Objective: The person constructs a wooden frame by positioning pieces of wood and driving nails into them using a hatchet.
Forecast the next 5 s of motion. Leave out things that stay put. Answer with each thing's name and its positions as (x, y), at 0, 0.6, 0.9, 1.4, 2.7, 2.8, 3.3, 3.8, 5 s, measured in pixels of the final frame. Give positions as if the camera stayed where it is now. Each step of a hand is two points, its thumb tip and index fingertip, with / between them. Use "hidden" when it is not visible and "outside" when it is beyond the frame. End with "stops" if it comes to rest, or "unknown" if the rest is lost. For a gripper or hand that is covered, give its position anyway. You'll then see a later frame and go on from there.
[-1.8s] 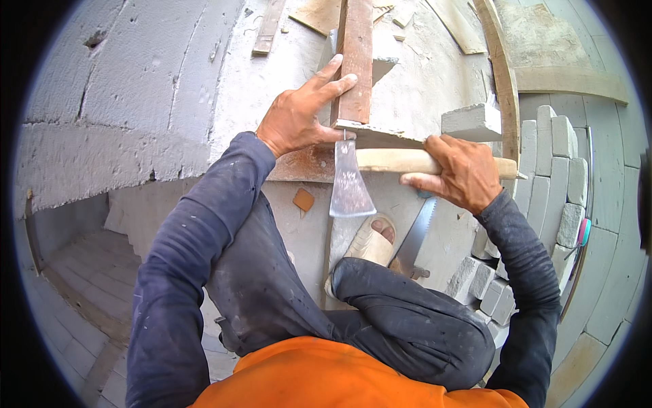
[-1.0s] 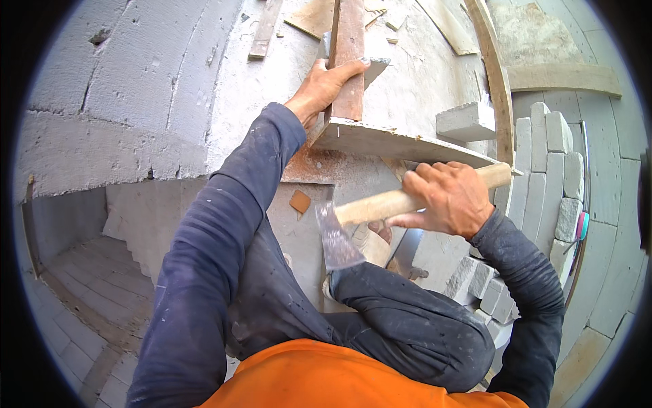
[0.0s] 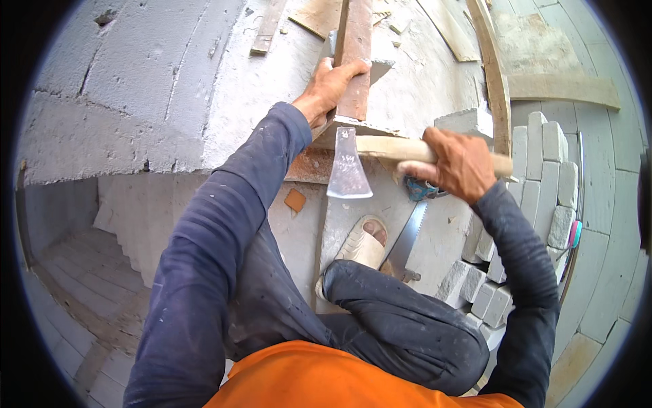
hatchet with wooden handle: (392, 149) (376, 215) (376, 222) (384, 144) (436, 248) (440, 246) (440, 239) (440, 239) (430, 246)
small steel nail: hidden hidden hidden hidden hidden hidden hidden (370, 200) (346, 140)
left hand: (364, 61)/(349, 66) (366, 65)/(352, 68) (366, 65)/(351, 68) (365, 67)/(349, 69) (280, 97)/(275, 93) (299, 149)/(296, 146) (368, 218)/(369, 202) (368, 205)/(364, 199) (346, 141)/(350, 146)
right hand: (399, 175)/(430, 148) (392, 213)/(417, 172) (390, 239)/(411, 193) (395, 168)/(435, 154) (422, 263)/(426, 272) (423, 253)/(431, 255) (384, 219)/(385, 210) (373, 219)/(377, 200) (420, 259)/(439, 254)

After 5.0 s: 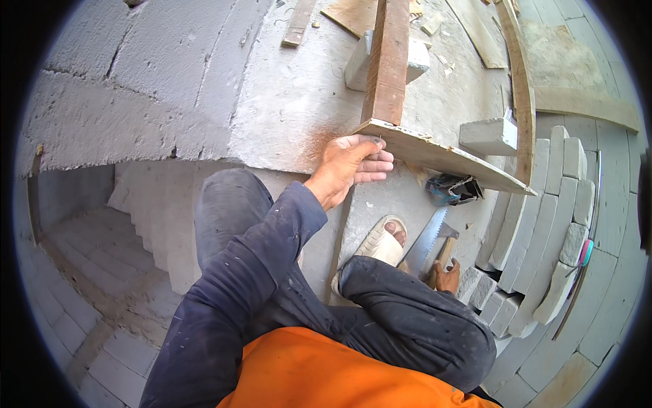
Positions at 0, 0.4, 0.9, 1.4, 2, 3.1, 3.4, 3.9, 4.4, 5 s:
hatchet with wooden handle: (446, 251) (447, 254) (450, 202) (424, 170) (416, 186) (402, 225) (412, 189) (405, 227) (427, 162) (400, 229)
left hand: (380, 142)/(382, 147) (377, 139)/(380, 146) (376, 138)/(382, 146) (376, 136)/(382, 143) (376, 135)/(382, 140) (393, 75)/(393, 90) (394, 75)/(395, 91) (393, 76)/(394, 88) stops
right hand: (435, 263)/(453, 260) (434, 269)/(446, 269) (449, 224)/(463, 214) (433, 195)/(459, 173) (426, 203)/(451, 179) (418, 232)/(441, 204) (425, 205)/(450, 181) (424, 227)/(440, 197) (438, 178)/(463, 158) (421, 233)/(440, 201)

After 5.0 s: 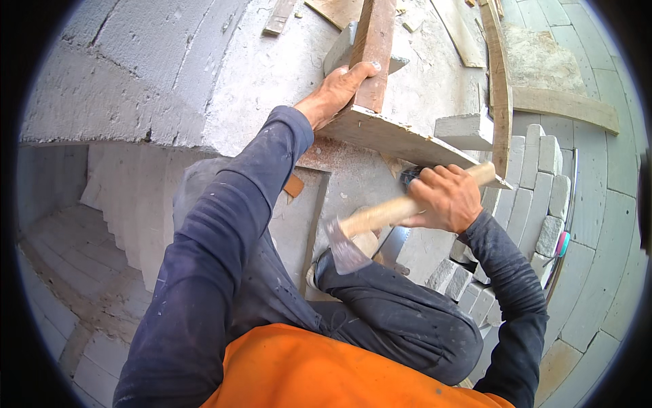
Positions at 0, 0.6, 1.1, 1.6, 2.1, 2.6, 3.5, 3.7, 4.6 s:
hatchet with wooden handle: (381, 215) (393, 161) (382, 210) (410, 151) (395, 191) (426, 252) stops
torn blue nail carton: (411, 177) (411, 177) (411, 177) (411, 177) (411, 177) (411, 177) (408, 175) (401, 169) (432, 192)
left hand: (378, 65)/(374, 75) (382, 70)/(376, 78) (381, 68)/(376, 77) (383, 67)/(379, 74) (380, 67)/(371, 79) (363, 169)/(367, 152) (403, 212)/(415, 194) (406, 206)/(419, 189) (483, 178)/(493, 170)
right hand: (399, 222)/(418, 190) (402, 186)/(433, 164) (403, 219)/(421, 188) (418, 175)/(448, 161) (403, 208)/(434, 190) (416, 260)/(416, 270) (410, 179)/(409, 176) (405, 170)/(404, 168) (431, 195)/(434, 190)

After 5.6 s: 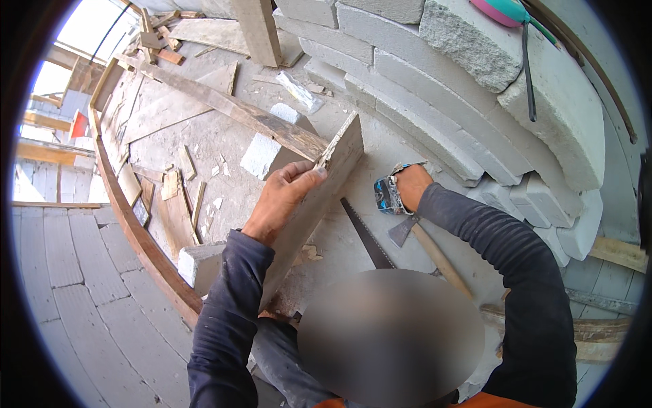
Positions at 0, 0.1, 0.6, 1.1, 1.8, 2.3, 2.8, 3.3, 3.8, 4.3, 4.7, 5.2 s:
torn blue nail carton: (392, 192) (394, 192) (408, 185) (421, 171) (424, 159) (418, 169) (417, 167) (417, 164) (406, 181) (403, 199) (400, 198) (392, 203)
plywood board: (311, 209) (316, 210) (341, 180) (287, 251) stops
small steel nail: hidden hidden hidden hidden hidden hidden hidden hidden hidden hidden (415, 181) (353, 129)
left hand: (316, 171)/(316, 168) (330, 186)/(320, 180) (325, 179)/(316, 169) (231, 318)/(197, 308) (211, 307)/(221, 296) (203, 316)/(213, 306) (199, 322)/(210, 313) (200, 323)/(208, 311) (332, 284)/(331, 264) (389, 222)/(389, 186) (387, 228)/(381, 192) (198, 336)/(175, 333)
right hand: (397, 192)/(402, 193) (401, 194)/(407, 193) (416, 191)/(417, 183) (431, 183)/(426, 169) (440, 169)/(438, 159) (430, 172)/(433, 170) (425, 172)/(428, 168) (432, 169)/(435, 162) (414, 186)/(418, 184) (405, 201)/(405, 193) (424, 178)/(418, 175) (354, 121)/(360, 132)

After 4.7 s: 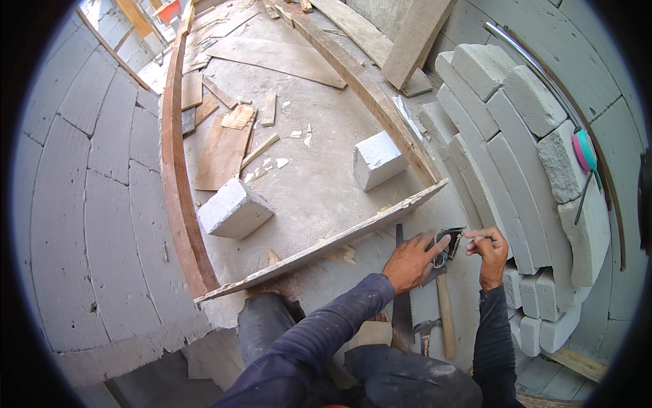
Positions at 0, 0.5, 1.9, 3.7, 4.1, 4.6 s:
plywood board: (326, 248) (326, 248) (363, 224) (397, 222) stops
weathered brown wooden beam: (367, 90) (367, 90) (387, 111) (396, 122) stops
small steel nail: (472, 238) (456, 177) hidden hidden (449, 247) (386, 247)
left hand: (428, 265)/(444, 234) (194, 273)/(168, 254) (409, 162)/(404, 175) (407, 167)/(400, 176) (391, 219)/(395, 186) (401, 208)/(415, 183)
right hand: (479, 239)/(476, 234) (464, 172)/(456, 182) (430, 194)/(431, 177) (450, 223)/(448, 217) (453, 254)/(458, 251) (385, 252)/(392, 248)

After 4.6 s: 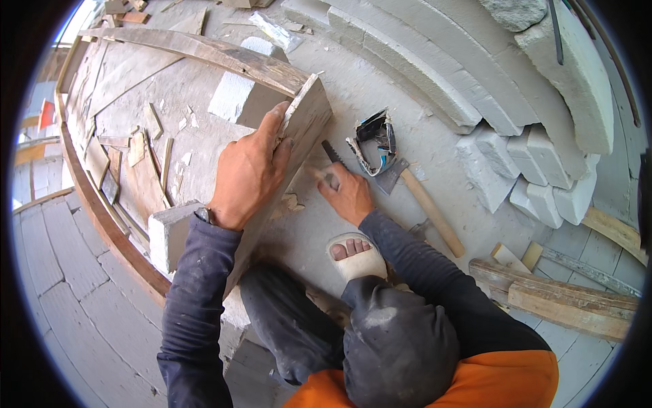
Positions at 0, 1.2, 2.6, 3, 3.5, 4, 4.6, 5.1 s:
plywood board: (283, 168) (281, 168) (292, 139) (292, 136) (291, 138) (271, 159) (272, 162) (275, 163)
small steel nail: (319, 176) (331, 134) hidden hidden hidden hidden hidden (323, 100)
left hand: (284, 144)/(283, 105) (279, 147)/(284, 103) (274, 158)/(278, 104) (271, 161)/(275, 112) (272, 162)/(272, 120) (256, 87)/(281, 102) (284, 90)/(285, 104) (272, 101)/(270, 113)
right hand: (320, 182)/(327, 173) (326, 136)/(332, 130) (315, 109)/(318, 80) (312, 112)/(311, 85) (314, 112)/(310, 85) (317, 105)/(314, 86) (318, 103)/(314, 87) (314, 102)/(306, 93)

